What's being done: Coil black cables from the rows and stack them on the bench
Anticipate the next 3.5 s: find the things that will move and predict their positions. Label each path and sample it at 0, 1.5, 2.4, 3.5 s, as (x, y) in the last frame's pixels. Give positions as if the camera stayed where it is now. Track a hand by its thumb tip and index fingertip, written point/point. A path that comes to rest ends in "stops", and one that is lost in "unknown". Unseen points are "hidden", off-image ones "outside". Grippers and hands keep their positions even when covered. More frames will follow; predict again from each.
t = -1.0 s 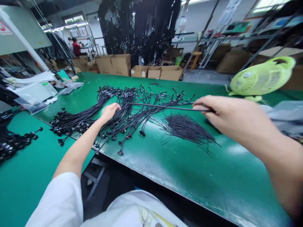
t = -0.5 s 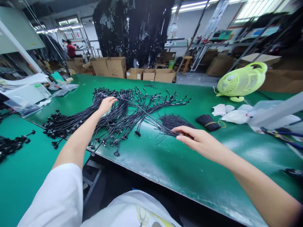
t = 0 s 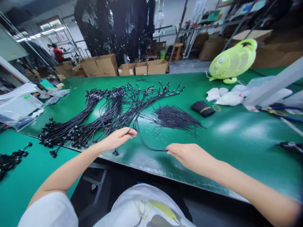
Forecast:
black cable: (152, 149) (146, 147) (144, 153) (153, 160)
left hand: (131, 137)/(135, 136) (150, 157)/(152, 163) (151, 164)/(152, 160) (153, 167)/(156, 175)
right hand: (171, 150)/(172, 153) (152, 159)/(156, 162) (143, 149)/(142, 150) (146, 146)/(147, 150)

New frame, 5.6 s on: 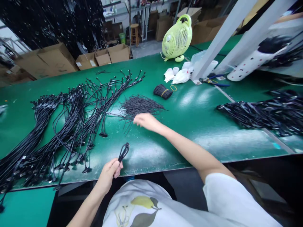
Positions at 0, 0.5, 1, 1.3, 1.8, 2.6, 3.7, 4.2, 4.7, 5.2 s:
black cable: (123, 154) (109, 149) (102, 171) (88, 192) (85, 186) (93, 181) (122, 168) (160, 156) (171, 148) (171, 148)
black cable: hidden hidden hidden hidden hidden hidden hidden hidden (66, 135) (58, 150)
black twist tie: hidden hidden hidden hidden hidden (102, 170) (125, 164) (166, 149) (172, 143) (179, 137)
left hand: (122, 161)/(123, 170) (115, 152)/(120, 154) (119, 161)/(121, 160) (118, 169)/(121, 167) (119, 169)/(122, 161) (109, 161)/(115, 165) (127, 158)/(133, 155) (97, 150)/(98, 143) (54, 152)/(61, 148) (32, 215)/(47, 206)
right hand: (135, 121)/(135, 125) (132, 115)/(133, 116) (117, 166)/(117, 163) (117, 173)/(120, 170) (121, 159)/(122, 160) (116, 155)/(119, 158) (133, 146)/(126, 141) (166, 128)/(166, 130) unknown

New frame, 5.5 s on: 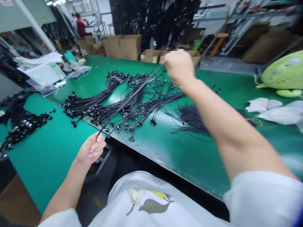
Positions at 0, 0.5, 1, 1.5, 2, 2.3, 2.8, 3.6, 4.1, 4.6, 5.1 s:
black cable: (140, 90) (160, 143) (158, 143) (161, 142) (159, 140) (158, 147) (159, 148) (163, 156) (166, 153) (165, 168) (175, 160)
left hand: (99, 136)/(101, 142) (155, 150)/(157, 155) (141, 127)/(144, 129) (139, 127)/(141, 122) (158, 144)/(158, 152) (152, 143)/(151, 152) (153, 143)/(152, 153) (164, 166)/(159, 171) (166, 159)/(163, 166) (167, 171)/(161, 176) (175, 157)/(168, 165)
right hand: (164, 61)/(163, 66) (160, 144)/(165, 143) (176, 156)/(179, 160) (180, 162)/(184, 167) (165, 137)/(163, 137) (166, 137)/(162, 143) (170, 138)/(164, 145) (170, 144)/(160, 145) (184, 140)/(166, 140) (166, 175)/(169, 172) (179, 158)/(177, 157)

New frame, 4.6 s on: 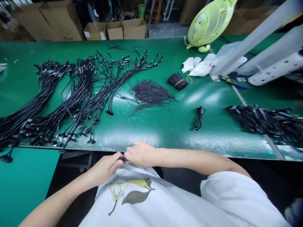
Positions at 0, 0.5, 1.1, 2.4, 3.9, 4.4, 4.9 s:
black cable: (199, 118) (199, 118) (199, 118) (199, 118) (199, 118) (217, 122) hidden
black cable: (123, 157) (132, 144) (123, 128) (119, 128) (134, 131) (203, 110) hidden
left hand: (123, 161)/(122, 166) (129, 143)/(128, 151) (123, 131)/(124, 137) (118, 134)/(123, 128) (131, 136)/(132, 135) (137, 145)/(140, 142) (72, 111)/(69, 109)
right hand: (125, 164)/(129, 157) (133, 142)/(133, 140) (164, 88)/(164, 90) (119, 133)/(122, 136) (130, 132)/(128, 136) (197, 109)/(198, 114) (174, 106)/(172, 110)

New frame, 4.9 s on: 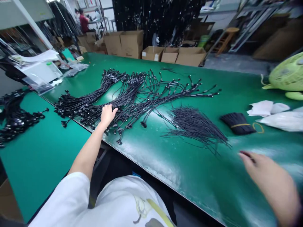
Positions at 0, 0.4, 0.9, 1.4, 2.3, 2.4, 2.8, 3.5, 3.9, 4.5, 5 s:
black cable: hidden (136, 116) (156, 78) (162, 123) (147, 150) (140, 141) (138, 145) (143, 155) (141, 162) (151, 182) (155, 173)
left hand: (116, 110)/(114, 107) (126, 126)/(130, 123) (104, 110)/(105, 114) (130, 128)/(132, 130) (133, 156)/(137, 160) (121, 148)/(129, 151) (129, 142)/(137, 135) (147, 162)/(148, 157) (148, 173)/(152, 166) (150, 177)/(157, 192) (154, 169)/(151, 181)
right hand: (228, 151)/(220, 153) (144, 120)/(141, 111) (192, 66)/(195, 64) (197, 142)/(197, 142) (168, 139)/(178, 138) (180, 134)/(183, 134) (153, 173)/(156, 175) (149, 141)/(143, 144) (146, 155)/(144, 158) (162, 140)/(152, 152) (169, 142)/(159, 148)

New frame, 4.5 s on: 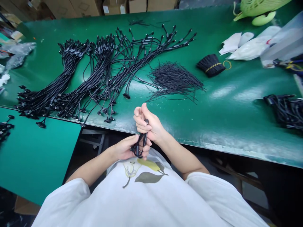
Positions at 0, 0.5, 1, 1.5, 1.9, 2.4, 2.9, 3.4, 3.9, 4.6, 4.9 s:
black cable: (142, 140) (144, 132) (144, 142) (146, 120) (135, 111) (137, 111) (150, 108) (137, 127) (142, 123) (142, 112) (133, 120)
black twist tie: hidden hidden hidden hidden hidden hidden (155, 117) hidden hidden (141, 113) (133, 120)
left hand: (140, 136)/(150, 145) (142, 130)/(143, 140) (144, 142)/(138, 147) (141, 122)/(139, 128) (138, 113)/(137, 118) (139, 114)/(139, 119) (152, 112)/(153, 107) (143, 123)/(142, 125) (142, 128)/(149, 121) (139, 126)/(144, 128) (127, 109)/(135, 120)
right hand: (143, 100)/(137, 115) (150, 99)/(143, 110) (143, 145)/(148, 142) (154, 112)/(151, 113) (180, 73)/(179, 74) (189, 73)/(187, 74) (155, 118)/(154, 120) (144, 125)/(141, 124) (144, 126)/(145, 127) (141, 111)/(146, 118) (137, 122)/(139, 127)

